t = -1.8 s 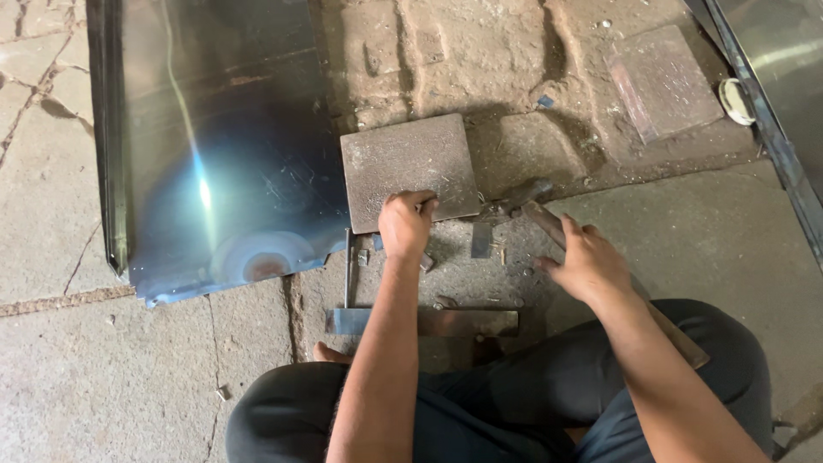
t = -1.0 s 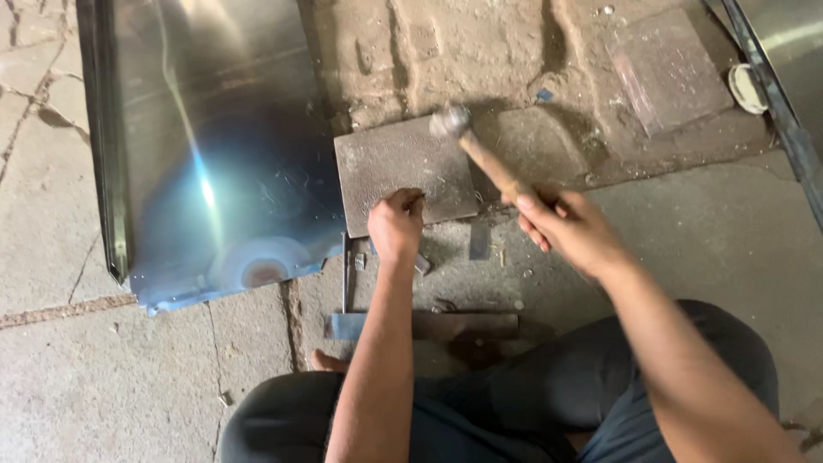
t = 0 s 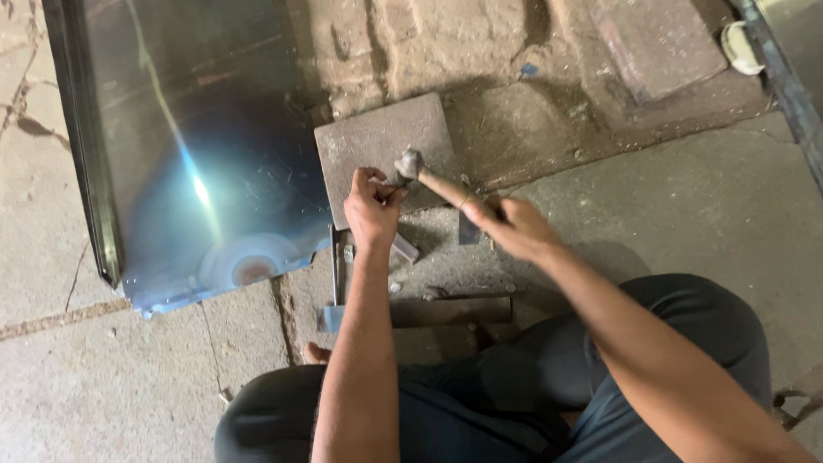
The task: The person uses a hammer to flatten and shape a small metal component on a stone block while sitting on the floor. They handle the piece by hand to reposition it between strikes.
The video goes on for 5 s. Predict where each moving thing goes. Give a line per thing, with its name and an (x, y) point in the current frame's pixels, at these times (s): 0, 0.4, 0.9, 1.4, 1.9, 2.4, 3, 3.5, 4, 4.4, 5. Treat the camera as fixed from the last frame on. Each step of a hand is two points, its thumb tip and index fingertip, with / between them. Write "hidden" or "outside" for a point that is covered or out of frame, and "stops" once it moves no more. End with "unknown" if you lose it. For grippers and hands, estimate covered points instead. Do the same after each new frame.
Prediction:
left hand: (403, 191)/(382, 177) (404, 198)/(386, 182) (404, 198)/(385, 185) (400, 200)/(384, 186) (402, 199)/(386, 187) (401, 201)/(383, 190) (398, 201)/(387, 187) (403, 204)/(390, 188) (402, 204)/(397, 195) stops
right hand: (474, 209)/(485, 234) (471, 216)/(487, 238) (479, 211)/(487, 237) (474, 214)/(485, 241) (477, 214)/(486, 242) (474, 216)/(491, 248) (479, 214)/(487, 243) (481, 213)/(491, 243) (475, 220)/(491, 241) (469, 229)/(494, 246) (470, 230)/(491, 237)

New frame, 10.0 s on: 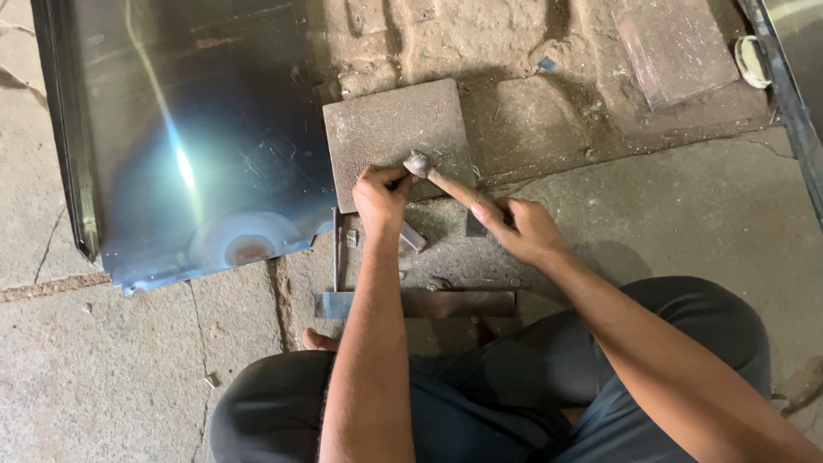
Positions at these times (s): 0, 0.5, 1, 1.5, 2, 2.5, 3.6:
wooden-handled ball-peen hammer: (464, 195) (466, 190) (479, 174) (464, 173) (450, 169) (441, 184) (569, 214)
small metal component: (408, 175) (413, 179) (385, 165) (400, 163) (400, 163) hidden (441, 161)
left hand: (413, 177)/(405, 169) (419, 187)/(410, 170) (388, 176)/(387, 168) (368, 180)/(373, 159) (356, 190)/(357, 159) (360, 190)/(358, 158) (432, 164)/(431, 157)
right hand: (478, 214)/(496, 227) (479, 206)/(494, 212) (493, 193)/(501, 211) (479, 192)/(488, 212) (467, 188)/(480, 205) (456, 200)/(479, 214) (478, 182)/(477, 170)

